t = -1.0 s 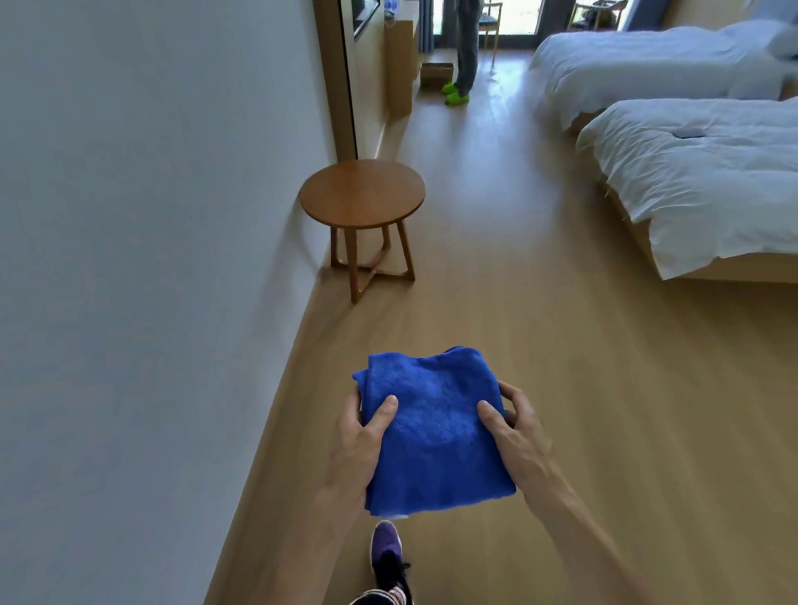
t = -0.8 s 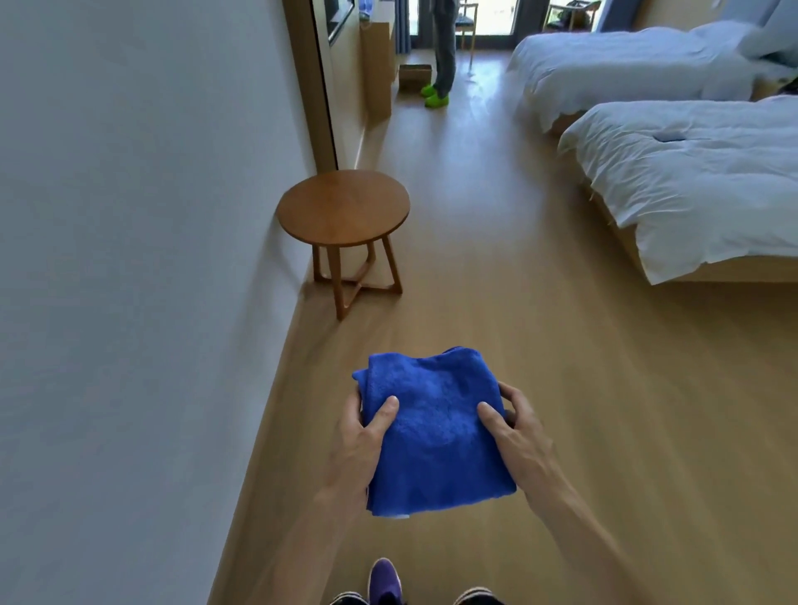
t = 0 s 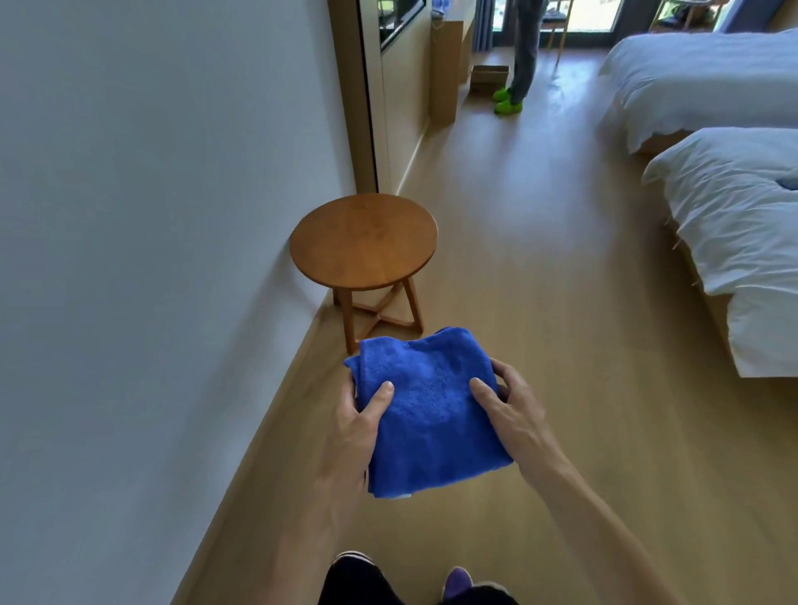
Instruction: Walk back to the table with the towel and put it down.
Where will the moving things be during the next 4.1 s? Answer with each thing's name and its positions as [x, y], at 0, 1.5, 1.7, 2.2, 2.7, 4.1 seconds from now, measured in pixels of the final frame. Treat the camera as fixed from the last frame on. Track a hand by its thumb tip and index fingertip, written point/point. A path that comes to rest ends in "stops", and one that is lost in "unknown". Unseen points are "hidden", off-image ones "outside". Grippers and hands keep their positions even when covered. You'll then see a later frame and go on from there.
folded blue towel: [430, 412] [447, 186] [445, 173] [411, 158] [372, 156] [335, 222]
left hand: [389, 377]/[383, 362] [424, 182]/[419, 180] [421, 169]/[415, 167] [390, 159]/[386, 160] [354, 161]/[338, 155] [338, 226]/[323, 228]
right hand: [474, 380]/[478, 357] [463, 170]/[453, 159] [457, 156]/[446, 148] [425, 147]/[412, 133] [372, 140]/[362, 137] [348, 215]/[335, 210]

